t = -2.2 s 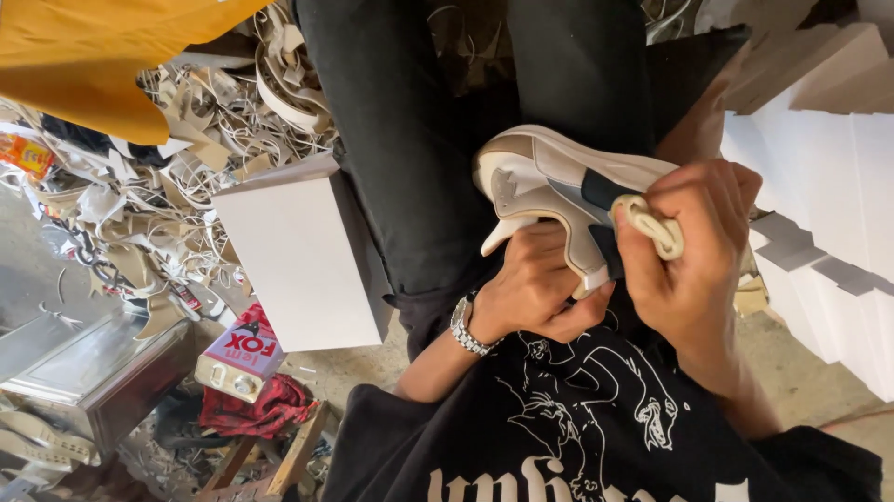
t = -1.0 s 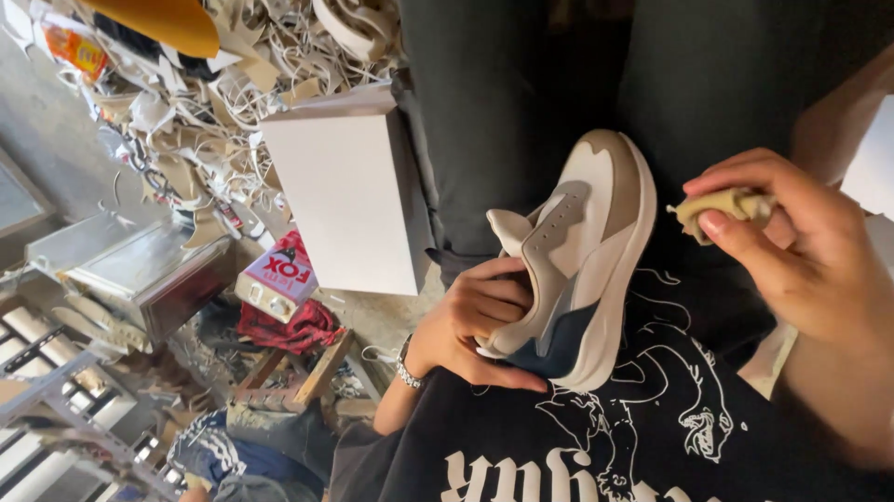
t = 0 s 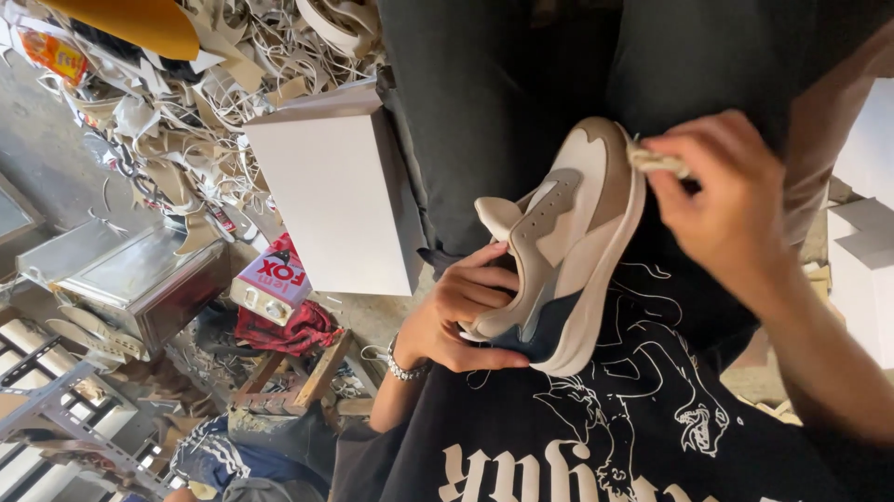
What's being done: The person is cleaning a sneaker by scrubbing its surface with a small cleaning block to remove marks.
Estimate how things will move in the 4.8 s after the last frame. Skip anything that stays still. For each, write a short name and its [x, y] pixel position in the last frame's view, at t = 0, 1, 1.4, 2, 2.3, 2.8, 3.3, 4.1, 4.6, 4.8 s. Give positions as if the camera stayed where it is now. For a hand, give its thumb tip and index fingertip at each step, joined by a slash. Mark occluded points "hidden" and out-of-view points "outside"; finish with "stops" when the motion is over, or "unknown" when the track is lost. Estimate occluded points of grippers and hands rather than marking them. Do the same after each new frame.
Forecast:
white, tan and blue sneaker: [566, 244] [617, 108] [601, 98] [601, 91] [602, 97] [588, 101] [594, 99] [600, 92] stops
small beige rubber cleaning block: [657, 162] [558, 277] [725, 104] [665, 101] [577, 204] [627, 41] [639, 24] outside [773, 44] [760, 49]
left hand: [525, 362]/[480, 334] [591, 255]/[542, 260] [577, 249]/[555, 193] [545, 175]/[544, 208] [539, 171]/[546, 199] [540, 164]/[528, 202] [540, 173]/[532, 209] [570, 190]/[553, 218] [572, 229]/[559, 166] [568, 180]/[592, 134]
right hand: [641, 172]/[637, 168] [554, 262]/[556, 254] [715, 96]/[734, 79] [631, 131]/[617, 142] [607, 182]/[590, 188] [611, 61]/[603, 78] unknown

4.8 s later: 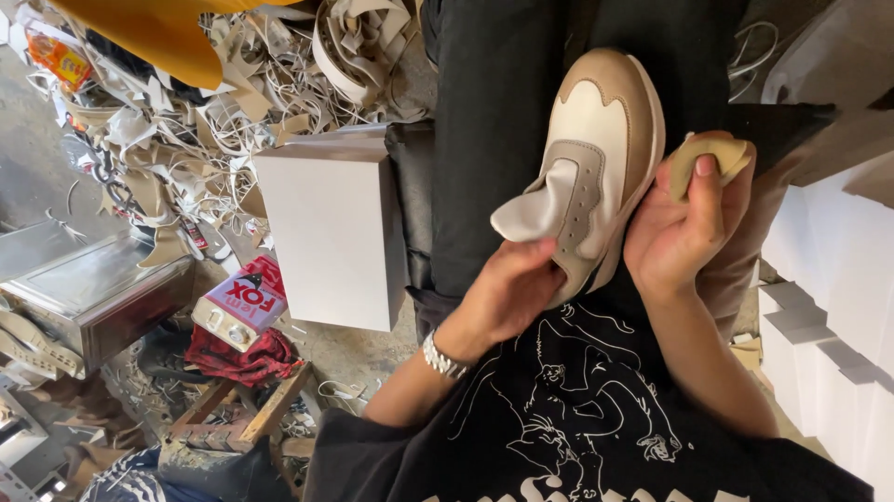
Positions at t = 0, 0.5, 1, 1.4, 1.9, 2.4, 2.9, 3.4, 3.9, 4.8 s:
white, tan and blue sneaker: [590, 174] [622, 165] [625, 156] [622, 178] [594, 159] [583, 129] [571, 138] [571, 150] [561, 149] [568, 119]
small beige rubber cleaning block: [707, 158] [747, 198] [692, 141] [734, 86] [686, 206] [642, 148] [680, 126] [685, 118] [604, 149] hidden
left hand: [555, 239]/[576, 203] [618, 221]/[635, 204] [630, 222]/[623, 226] [628, 246]/[624, 230] [617, 214]/[623, 176] [606, 188]/[594, 155] [590, 199]/[587, 183] [600, 214]/[594, 165] [587, 215]/[584, 192] [553, 168]/[539, 141]
right hand: [705, 162]/[699, 166] [744, 197]/[743, 194] [663, 120]/[679, 132] [720, 78]/[741, 82] [667, 197]/[681, 184] [647, 121]/[654, 110] [660, 120]/[661, 111] [659, 117]/[664, 120] [611, 124]/[624, 138] unknown

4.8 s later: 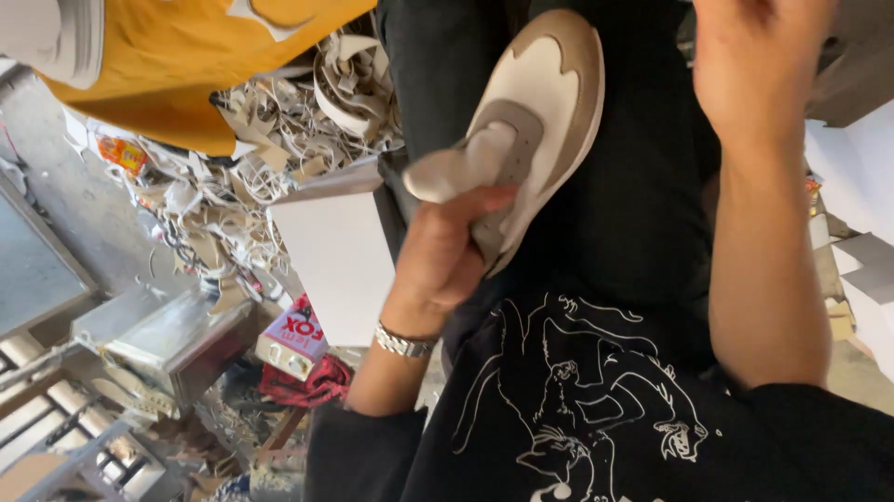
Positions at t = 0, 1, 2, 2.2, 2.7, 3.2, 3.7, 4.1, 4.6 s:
white, tan and blue sneaker: [520, 139] [525, 132] [507, 136] [512, 130] [519, 154] [580, 215] [621, 236] [617, 237] [611, 237]
small beige rubber cleaning block: hidden [587, 151] [582, 84] [471, 256] [591, 136] [755, 97] [813, 112] [600, 268] [807, 167]
left hand: [511, 190]/[500, 163] [506, 167]/[505, 137] [468, 133]/[483, 121] [481, 137]/[480, 112] [497, 158]/[514, 137] [671, 282]/[633, 240] [675, 298]/[684, 259] [675, 289]/[685, 255] [593, 273]/[619, 260]

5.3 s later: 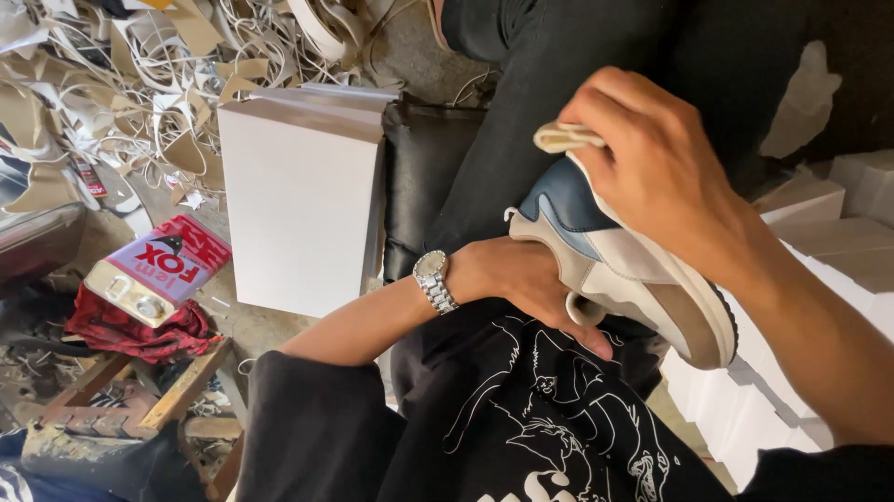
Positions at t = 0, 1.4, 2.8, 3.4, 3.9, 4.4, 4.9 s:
white, tan and blue sneaker: [622, 258] [630, 269] [629, 270] [734, 335] outside hidden outside
small beige rubber cleaning block: [568, 137] [646, 200] [685, 276] [827, 31] [878, 12] outside [770, 69]
left hand: [604, 361]/[623, 302] [644, 281]/[585, 327] [634, 292]/[543, 314] [677, 385]/[619, 371] unknown
right hand: [593, 141]/[585, 140] [633, 186]/[641, 194] [673, 278]/[666, 264] [837, 21]/[835, 19] outside outside [759, 66]/[750, 44]

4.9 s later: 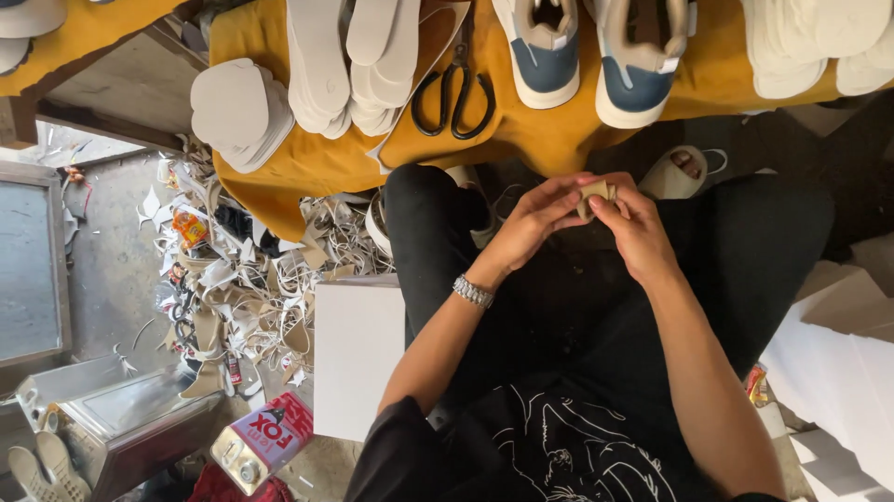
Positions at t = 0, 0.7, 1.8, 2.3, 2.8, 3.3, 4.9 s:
white, tan and blue sneaker: [541, 39] [541, 39] [541, 39] [541, 39] [541, 39] [541, 39] [506, 45]
small beige rubber cleaning block: [596, 197] [562, 199] [563, 193] [556, 189] [568, 195] [561, 209] [622, 186]
left hand: [577, 195]/[590, 175] [558, 214]/[554, 191] [538, 191]/[536, 189] [537, 182]/[528, 185] [546, 190]/[549, 187] [552, 197]/[563, 195] [470, 11]/[455, 23]
right hand: [587, 197]/[580, 189] [574, 198]/[569, 182] [576, 205]/[579, 198] [571, 193]/[588, 199] [584, 194]/[583, 176] [566, 212]/[562, 191] [624, 186]/[621, 162]

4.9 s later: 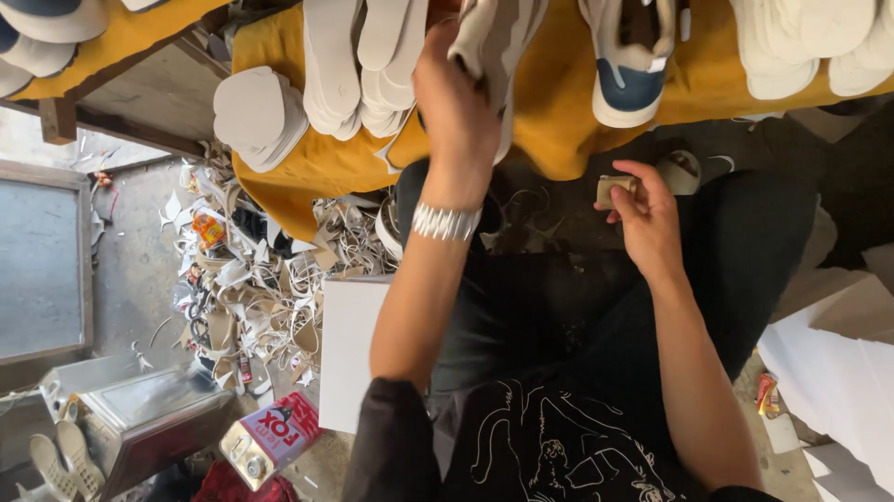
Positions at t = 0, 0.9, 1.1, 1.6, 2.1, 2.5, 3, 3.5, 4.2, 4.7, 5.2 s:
white, tan and blue sneaker: [496, 56] [420, 271] [424, 277] [441, 269] [445, 268] [457, 269] [445, 277] [523, 292] [513, 291] [517, 295] [511, 289]
small beige rubber cleaning block: [615, 191] [425, 213] [441, 206] [496, 185] [495, 190] [517, 233] [476, 211] [601, 252] [574, 245] [594, 249] [565, 252]
left hand: [460, 25]/[450, 36] [400, 293]/[407, 315] [384, 308]/[399, 321] [420, 308]/[441, 296] [426, 275]/[443, 276] [423, 279]/[450, 258] [468, 289]/[470, 268] [514, 314]/[530, 296] [537, 305]/[540, 277] [539, 299]/[542, 278] [539, 309]/[551, 294]
right hand: [616, 190]/[613, 167] [411, 242]/[398, 228] [425, 232]/[412, 220] [478, 199]/[470, 193] [483, 204]/[476, 190] [508, 242]/[521, 207] [470, 207]/[476, 205] [589, 249]/[595, 239] [563, 238]/[574, 243] [578, 244]/[588, 249] [562, 242]/[576, 239]

